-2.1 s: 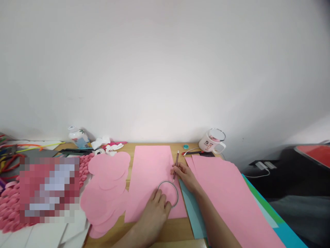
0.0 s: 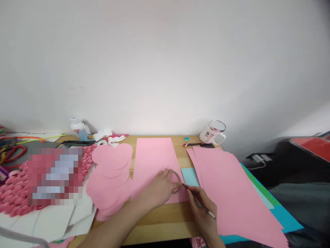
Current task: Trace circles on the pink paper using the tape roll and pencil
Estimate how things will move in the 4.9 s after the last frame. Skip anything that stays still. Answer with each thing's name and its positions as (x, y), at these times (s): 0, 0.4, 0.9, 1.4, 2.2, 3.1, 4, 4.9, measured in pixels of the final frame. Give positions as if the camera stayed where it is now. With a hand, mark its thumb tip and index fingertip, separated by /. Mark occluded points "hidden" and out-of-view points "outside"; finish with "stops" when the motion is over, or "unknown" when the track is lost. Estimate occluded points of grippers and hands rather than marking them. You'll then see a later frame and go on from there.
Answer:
thin white tape roll: (172, 182) (172, 183) (172, 183) (172, 182) (172, 182) (171, 183) (171, 179) (129, 147)
dark red pencil: (199, 201) (195, 217) (181, 223) (183, 224) (155, 166) (154, 162) (205, 193) (174, 208)
left hand: (173, 188)/(177, 187) (173, 188)/(178, 186) (175, 189)/(179, 185) (174, 188)/(179, 185) (171, 191)/(179, 184) (172, 192)/(178, 183) (162, 183)/(165, 187) (129, 152)/(130, 151)
right hand: (188, 191)/(187, 189) (185, 208)/(182, 201) (176, 214)/(168, 203) (180, 218)/(168, 206) (158, 174)/(151, 170) (157, 170)/(153, 167) (190, 179)/(185, 177) (172, 203)/(162, 196)

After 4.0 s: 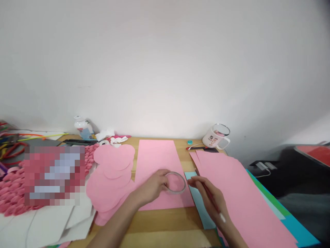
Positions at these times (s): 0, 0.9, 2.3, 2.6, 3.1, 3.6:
thin white tape roll: (175, 183) (133, 146) (133, 147) stops
dark red pencil: (211, 198) (178, 214) (171, 219) (170, 218) (169, 222) (170, 224)
rectangular pink paper sheet: (160, 171) (160, 171) (162, 173) (162, 174) (162, 176) (162, 177)
left hand: (165, 186)/(168, 191) (132, 152)/(133, 151) stops
right hand: (196, 182)/(190, 181) (176, 208)/(165, 200) (163, 208)/(159, 210) (164, 209)/(159, 209) (164, 216)/(160, 216) (166, 220)/(160, 217)

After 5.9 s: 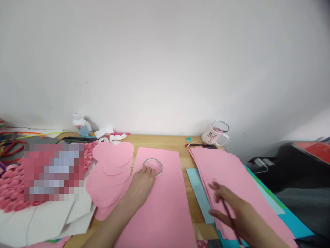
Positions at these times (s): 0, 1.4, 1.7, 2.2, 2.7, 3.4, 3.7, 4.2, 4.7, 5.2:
thin white tape roll: (152, 167) (166, 153) stops
dark red pencil: (230, 217) (184, 132) (176, 136) (174, 137) (172, 137) (173, 139) (178, 140) (184, 150) (187, 160) (177, 171)
left hand: (142, 182)/(150, 179) (166, 160)/(166, 160) (167, 160)/(165, 160) (168, 158)/(172, 153) (167, 158)/(171, 154) (166, 158)/(170, 155) (165, 156)/(170, 155) (166, 155)/(170, 155) (167, 153)/(169, 156) (170, 151)/(170, 155)
right hand: (211, 211)/(215, 206) (177, 130)/(173, 135) (171, 134)/(170, 141) (171, 135)/(169, 141) (169, 136)/(168, 140) (170, 138)/(170, 141) (175, 139)/(175, 141) (179, 149)/(181, 153) (181, 156)/(179, 159) (173, 168)/(169, 168)

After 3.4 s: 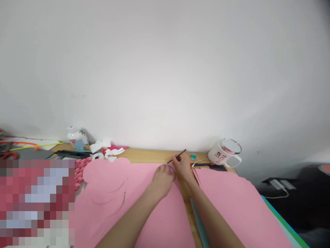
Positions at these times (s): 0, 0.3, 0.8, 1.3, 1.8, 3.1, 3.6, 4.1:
dark red pencil: (176, 156) (182, 158) (188, 173) (192, 189) (179, 202) (156, 158) (150, 166) (159, 153)
left hand: (167, 181)/(172, 177) (166, 179)/(172, 177) (167, 179)/(172, 178) (169, 176)/(171, 179) (172, 173)/(172, 177) unknown
right hand: (173, 156)/(172, 159) (178, 157)/(178, 159) (182, 172)/(185, 176) (185, 184)/(183, 186) (175, 198)/(171, 196) (156, 161)/(153, 161) (153, 170)/(151, 173) (159, 155)/(157, 154)

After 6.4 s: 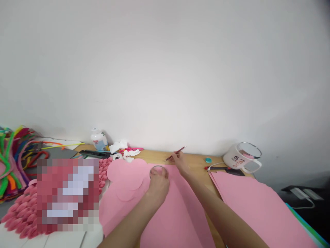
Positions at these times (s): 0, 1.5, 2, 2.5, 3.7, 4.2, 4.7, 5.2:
dark red pencil: (175, 154) (180, 162) (185, 179) (177, 196) (166, 155) (141, 172) (144, 162) (168, 153)
right hand: (172, 154)/(173, 154) (176, 162)/(178, 162) (179, 178)/(178, 178) (173, 195)/(167, 190) (164, 158)/(163, 157) (147, 177)/(143, 180) (145, 164)/(142, 164) (166, 154)/(167, 153)

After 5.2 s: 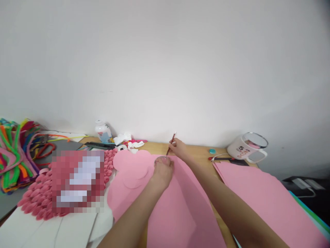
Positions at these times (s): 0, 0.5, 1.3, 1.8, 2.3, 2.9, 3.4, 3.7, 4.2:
thin white tape roll: (163, 165) (166, 162) (172, 180) stops
dark red pencil: (171, 144) (186, 164) (192, 158) (192, 158) (189, 157) (168, 157) (185, 157) (195, 164) (198, 171)
rectangular pink paper sheet: (179, 205) (181, 198) (186, 189) stops
left hand: (165, 173)/(171, 164) (164, 168)/(168, 167) (172, 190)/(173, 194) (168, 189)/(172, 187) (172, 187)/(179, 181) (172, 187)/(181, 180) (167, 187)/(180, 183) (167, 185)/(180, 183) (171, 183)/(178, 185)
right hand: (169, 145)/(170, 143) (183, 162)/(183, 164) (190, 156)/(189, 157) (190, 156)/(189, 159) (187, 156)/(187, 157) (167, 156)/(167, 156) (182, 157)/(183, 158) (191, 163)/(193, 165) (193, 169)/(195, 169)

